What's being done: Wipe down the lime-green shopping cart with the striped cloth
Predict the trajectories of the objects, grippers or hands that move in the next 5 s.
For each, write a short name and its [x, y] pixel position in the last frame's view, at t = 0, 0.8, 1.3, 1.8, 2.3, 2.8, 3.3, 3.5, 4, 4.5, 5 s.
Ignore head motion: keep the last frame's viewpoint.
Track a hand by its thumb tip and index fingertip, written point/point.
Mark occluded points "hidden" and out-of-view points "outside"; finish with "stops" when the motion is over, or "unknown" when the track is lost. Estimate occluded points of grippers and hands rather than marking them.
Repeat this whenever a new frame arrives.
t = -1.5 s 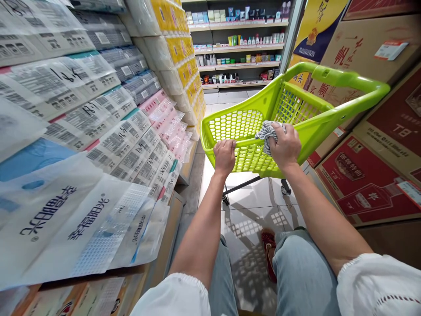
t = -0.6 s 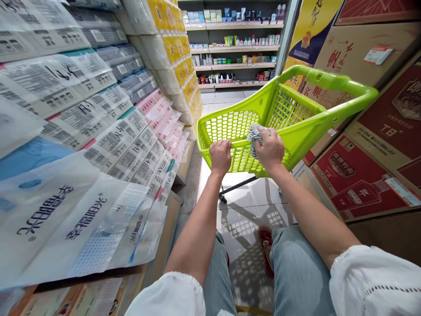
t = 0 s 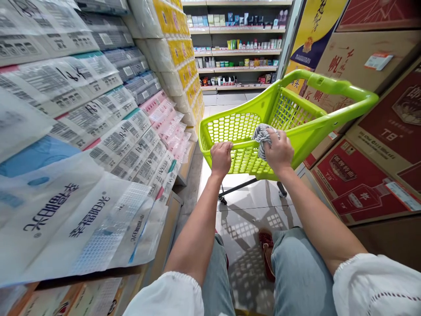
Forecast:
lime-green shopping cart: [268, 132] [267, 132] [264, 133] [260, 133] stops
striped cloth: [262, 137] [266, 138] [237, 147] [264, 138] [260, 139] [266, 138] [248, 146] [246, 150] [247, 167] [248, 159] [249, 161]
left hand: [232, 145]/[234, 146] [228, 145]/[231, 146] [232, 148]/[236, 150] [234, 145]/[238, 148] [235, 146]/[238, 146] [239, 164]/[241, 158] [240, 163]/[241, 161] [240, 163]/[239, 166] [241, 162]/[242, 162] [240, 163]/[241, 166] [241, 162]/[242, 162]
right hand: [266, 142]/[268, 129] [269, 142]/[271, 131] [238, 152]/[237, 140] [266, 143]/[268, 131] [265, 144]/[266, 132] [269, 142]/[272, 130] [251, 155]/[250, 143] [249, 162]/[246, 153] [252, 169]/[248, 166] [252, 166]/[247, 162] [253, 163]/[249, 158]

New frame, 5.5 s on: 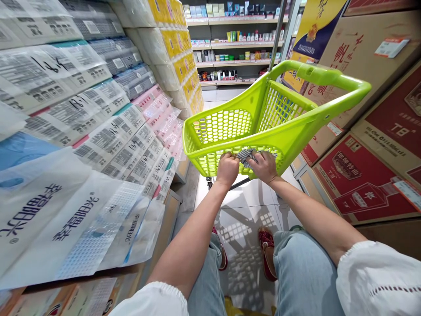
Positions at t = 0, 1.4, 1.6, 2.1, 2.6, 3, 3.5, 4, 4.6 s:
striped cloth: [246, 157] [244, 168] [251, 151] [247, 170] [260, 142] [267, 134] [256, 136] [254, 139] [251, 168]
left hand: [238, 160]/[238, 164] [238, 159]/[239, 159] [239, 159]/[238, 161] [238, 160]/[239, 160] [239, 159]/[238, 160] [243, 154]/[248, 140] [237, 156]/[241, 143] [245, 164]/[249, 155] [244, 162]/[248, 154]
right hand: [251, 163]/[247, 158] [251, 169]/[247, 166] [257, 152]/[256, 142] [252, 173]/[248, 171] [266, 146]/[267, 135] [272, 137]/[273, 125] [262, 141]/[263, 128] [259, 148]/[260, 135] [255, 172]/[253, 169]

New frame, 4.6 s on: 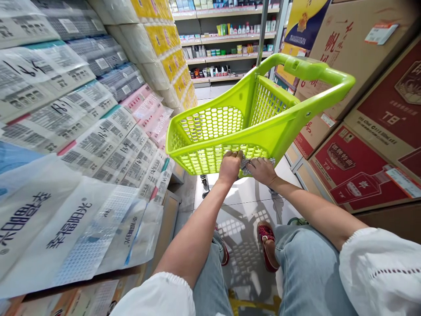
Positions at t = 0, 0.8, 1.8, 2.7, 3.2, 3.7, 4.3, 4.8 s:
striped cloth: [246, 164] [243, 155] [246, 167] [247, 167] [251, 151] [249, 164] [241, 125] [282, 115]
left hand: [238, 159]/[242, 151] [238, 158]/[241, 156] [239, 158]/[243, 151] [240, 157]/[243, 152] [241, 156]/[243, 152] [239, 157]/[242, 150] [238, 135]/[238, 131] [241, 132]/[242, 138]
right hand: [250, 168]/[247, 166] [250, 163]/[247, 158] [251, 169]/[247, 168] [251, 170]/[247, 168] [257, 152]/[254, 143] [256, 167]/[252, 165] [250, 140]/[245, 128] [284, 127]/[284, 115]

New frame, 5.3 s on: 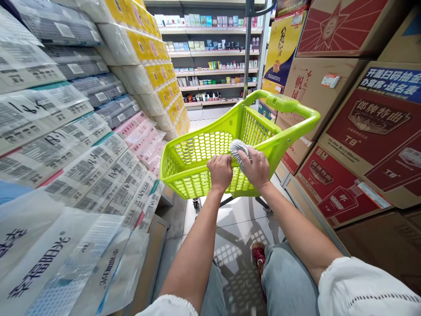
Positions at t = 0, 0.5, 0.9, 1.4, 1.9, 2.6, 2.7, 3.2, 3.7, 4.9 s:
lime-green shopping cart: [232, 150] [231, 150] [227, 150] [221, 152] [218, 156] [219, 158] stops
striped cloth: [239, 151] [238, 151] [254, 145] [263, 149] [267, 142] [304, 137] [296, 141] [297, 139] [258, 157] [297, 147]
left hand: [230, 158]/[231, 162] [230, 158]/[231, 163] [227, 158]/[228, 162] [226, 156]/[226, 151] [256, 146]/[256, 156] [258, 149]/[257, 159] [257, 149]/[256, 159] [256, 150]/[254, 162] [243, 152]/[242, 164] [243, 152]/[240, 164]
right hand: [245, 162]/[240, 152] [242, 160]/[239, 150] [258, 155]/[254, 143] [267, 153]/[264, 139] [272, 143]/[273, 140] [303, 123]/[303, 125] [291, 130]/[292, 131] [298, 132]/[296, 131] [250, 159]/[249, 154] [297, 138]/[294, 136]

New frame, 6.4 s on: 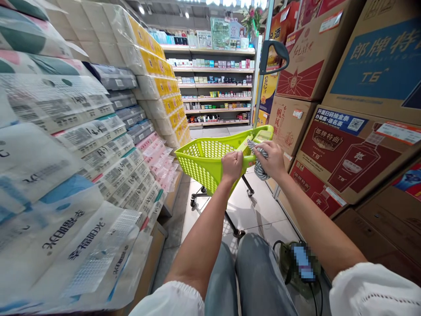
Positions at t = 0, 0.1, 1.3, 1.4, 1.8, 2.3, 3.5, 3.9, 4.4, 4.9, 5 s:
lime-green shopping cart: [225, 162] [224, 163] [220, 163] stops
striped cloth: [259, 160] [251, 161] [253, 154] [252, 154] [243, 162] [242, 157] [235, 148] [221, 154] [232, 151] [243, 149] [239, 149]
left hand: [241, 151]/[241, 163] [239, 151]/[239, 163] [228, 152]/[225, 164] [227, 152]/[224, 164] [224, 153]/[221, 165] [210, 156]/[213, 164] [217, 153]/[214, 161] [212, 153]/[210, 161] stops
right hand: [256, 150]/[256, 147] [247, 156]/[247, 152] [248, 142]/[249, 144] [247, 140]/[249, 144] [234, 148]/[238, 149] [232, 140]/[239, 146] [233, 145]/[232, 135] [216, 151]/[220, 150] [226, 141]/[229, 139] [238, 138]/[240, 136] [235, 137]/[237, 133]

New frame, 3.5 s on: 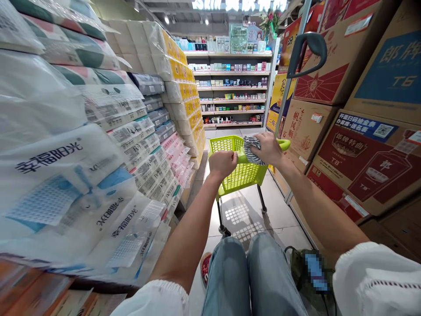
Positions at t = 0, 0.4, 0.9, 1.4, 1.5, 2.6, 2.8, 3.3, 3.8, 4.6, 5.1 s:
striped cloth: [253, 149] [241, 154] [251, 152] [260, 150] [257, 150] [235, 161] [239, 159] [235, 158] [259, 154] [257, 154] [240, 156]
left hand: [237, 153]/[233, 160] [232, 153]/[229, 160] [233, 153]/[230, 161] [231, 154]/[227, 162] [231, 153]/[228, 162] [229, 155]/[226, 161] [228, 155]/[224, 163] [228, 155]/[225, 162] [226, 155]/[222, 164] stops
right hand: [252, 147]/[251, 136] [236, 151]/[239, 151] [246, 142]/[248, 141] [257, 140]/[258, 138] [254, 139]/[256, 135] [232, 153]/[231, 147] [236, 152]/[236, 150] [233, 151]/[235, 150] [260, 145]/[260, 144] [260, 146]/[260, 145] [241, 152]/[242, 149]

